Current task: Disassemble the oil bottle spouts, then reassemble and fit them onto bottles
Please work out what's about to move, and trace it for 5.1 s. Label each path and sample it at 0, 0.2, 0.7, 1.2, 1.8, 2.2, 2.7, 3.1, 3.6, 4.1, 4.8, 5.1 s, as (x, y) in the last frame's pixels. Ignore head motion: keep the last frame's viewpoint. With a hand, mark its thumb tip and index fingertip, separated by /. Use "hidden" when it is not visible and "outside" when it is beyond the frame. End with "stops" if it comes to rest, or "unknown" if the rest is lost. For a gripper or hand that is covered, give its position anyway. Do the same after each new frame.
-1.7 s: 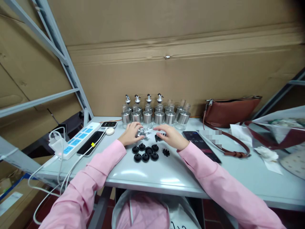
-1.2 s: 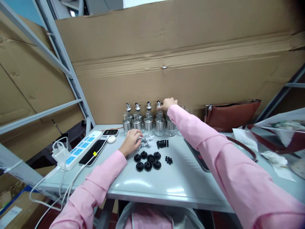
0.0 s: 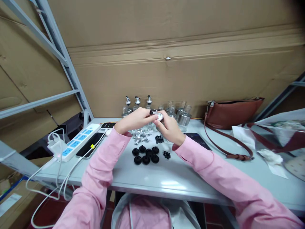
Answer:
glass oil bottle with steel sleeve: (158, 125) (158, 125) (159, 123) (159, 119) (158, 120) (161, 112) stops
silver pour spout: (159, 116) (159, 116) (162, 112) (151, 99) (141, 100) (147, 123) (151, 144) (153, 136) (152, 139) (150, 140) (148, 139) (146, 134)
black spout lever: (152, 113) (153, 111) (159, 110) (145, 101) (136, 97) (143, 109) (150, 122) (155, 132) (156, 136) (155, 137) (162, 135) (164, 134)
round black spout stopper: hidden hidden hidden hidden hidden (147, 127) (151, 149) hidden hidden hidden hidden hidden
left hand: (159, 117)/(147, 122) (160, 113)/(151, 120) (165, 113)/(158, 113) (151, 103)/(145, 107) (141, 97)/(136, 107) (150, 119)/(140, 126) (156, 138)/(143, 144) (158, 140)/(151, 140) (154, 143)/(148, 141) (153, 145)/(148, 143) (151, 143)/(146, 142) (151, 135)/(145, 137)
right hand: (154, 119)/(154, 116) (154, 119)/(155, 116) (157, 116)/(157, 105) (157, 111)/(160, 105) (157, 112)/(156, 108) (156, 118)/(154, 115) (154, 142)/(154, 141) (157, 136)/(158, 137) (154, 140)/(155, 133) (153, 141)/(152, 135) (157, 141)/(154, 143) (164, 132)/(163, 134)

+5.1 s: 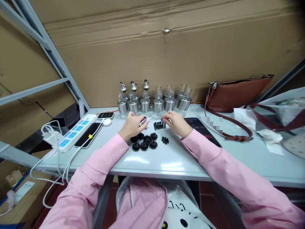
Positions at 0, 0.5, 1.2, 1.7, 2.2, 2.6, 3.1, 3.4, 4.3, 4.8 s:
silver pour spout: (143, 122) (144, 122) (144, 122) (146, 122) (149, 125) (149, 126) (150, 127) (150, 127) (147, 124) (147, 125)
small black spout cap: hidden hidden hidden hidden hidden hidden (155, 124) (155, 124) (161, 122) (161, 130)
left hand: (148, 121)/(142, 125) (149, 121)/(143, 125) (149, 122)/(143, 125) (151, 124)/(147, 125) (154, 126)/(152, 127) (154, 127)/(155, 125) (153, 128)/(152, 128) (153, 129)/(152, 129) (151, 125)/(149, 125) (151, 125)/(149, 125)
right hand: (162, 118)/(161, 120) (170, 123)/(166, 122) (169, 125)/(164, 126) (159, 121)/(156, 121) (155, 126)/(152, 125) (156, 126)/(153, 124) (154, 129)/(154, 128) (154, 128)/(155, 129) (159, 120)/(162, 128) (161, 129)/(162, 132)

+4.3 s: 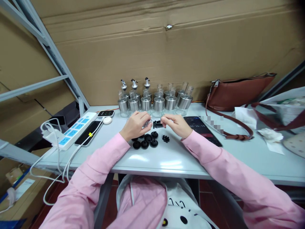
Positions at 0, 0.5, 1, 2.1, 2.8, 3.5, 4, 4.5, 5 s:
silver pour spout: (148, 123) (148, 123) (148, 124) (155, 125) (154, 123) (151, 125) (154, 122) (149, 121) (147, 120)
small black spout cap: (162, 121) (161, 129) (162, 131) hidden hidden hidden hidden hidden hidden
round black spout stopper: hidden hidden hidden (157, 125) (157, 123) (154, 126) (156, 123) (153, 122) (152, 121)
left hand: (152, 123)/(150, 123) (151, 124)/(150, 123) (152, 124)/(151, 124) (154, 124)/(153, 123) (153, 123)/(149, 124) (151, 119)/(144, 127) (152, 122)/(149, 123) (149, 115)/(141, 123) (148, 112)/(138, 121)
right hand: (160, 119)/(162, 127) (161, 128)/(162, 131) (161, 130)/(165, 134) (158, 122)/(159, 122) (157, 119)/(160, 123) (154, 130)/(159, 130) (157, 120)/(161, 122) (154, 125)/(157, 128) (156, 125)/(154, 127)

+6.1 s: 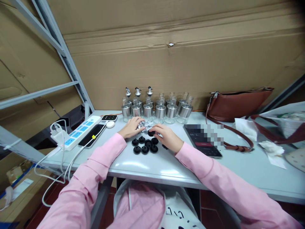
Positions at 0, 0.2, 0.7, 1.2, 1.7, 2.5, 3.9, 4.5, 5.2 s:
glass oil bottle with steel sleeve: (130, 104) (130, 104) (130, 104) (130, 104) (130, 104) (126, 100) (133, 127) (134, 127) (118, 110)
silver pour spout: (128, 93) (128, 93) (128, 93) (128, 93) (128, 93) (128, 70) (149, 130) (153, 130) (162, 125)
black spout lever: (127, 89) (127, 89) (127, 89) (127, 89) (127, 89) (128, 61) (156, 133) (159, 134) hidden
left hand: (145, 128)/(146, 122) (146, 131)/(147, 123) (147, 131)/(147, 123) (144, 121)/(143, 114) unknown
right hand: (155, 134)/(149, 132) (154, 133)/(146, 133) (152, 135)/(144, 135) (150, 133)/(149, 134) (155, 126)/(154, 129) (161, 122)/(158, 122) (152, 134)/(151, 138) (155, 136)/(156, 134) (164, 130)/(161, 128)

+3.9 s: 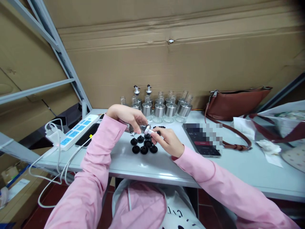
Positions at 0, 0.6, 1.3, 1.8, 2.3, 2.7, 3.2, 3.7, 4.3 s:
glass oil bottle with steel sleeve: (132, 126) (132, 127) (116, 109) (122, 110) (127, 103) stops
silver pour spout: (148, 130) (152, 130) (161, 124) (158, 125) (157, 125) (153, 127) (152, 128) (155, 129) (156, 128)
black spout lever: (155, 132) (159, 133) hidden hidden (165, 129) (160, 126) (159, 126) (158, 125) (160, 123)
left hand: (143, 136)/(144, 135) (142, 134)/(147, 133) (121, 100)/(119, 96) (125, 102)/(123, 98) (129, 101)/(125, 97) (150, 114)/(148, 102) (152, 137)/(147, 134) (153, 137)/(151, 137) (156, 138)/(154, 137)
right hand: (151, 134)/(150, 137) (155, 135)/(155, 134) (164, 130)/(161, 128) (162, 131)/(159, 129) (160, 130)/(159, 128) (156, 126)/(160, 134) (153, 132)/(158, 123) (157, 126)/(158, 126) (161, 125)/(159, 126)

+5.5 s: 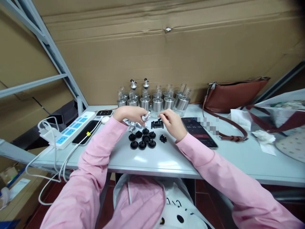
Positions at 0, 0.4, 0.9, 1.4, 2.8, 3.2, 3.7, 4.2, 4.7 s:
silver pour spout: (145, 117) (145, 109) (147, 104) (147, 99) (149, 101) (149, 102) (149, 102) (148, 107) (152, 114)
black spout lever: (159, 119) (161, 122) (160, 124) (159, 126) (163, 124) (161, 125) (160, 125) (162, 125) hidden
left hand: (146, 126)/(144, 123) (151, 112)/(142, 115) (150, 109)/(146, 106) (151, 103)/(150, 101) (152, 105)/(149, 101) (151, 106)/(149, 102) (152, 107)/(150, 104) (152, 112)/(152, 109) (154, 118)/(155, 118)
right hand: (162, 115)/(159, 119) (162, 122)/(161, 122) (161, 124)/(159, 123) (163, 128)/(156, 127) (165, 125)/(161, 123) (162, 126)/(161, 125) (161, 127)/(160, 125) (159, 116)/(157, 114) (156, 118)/(157, 117)

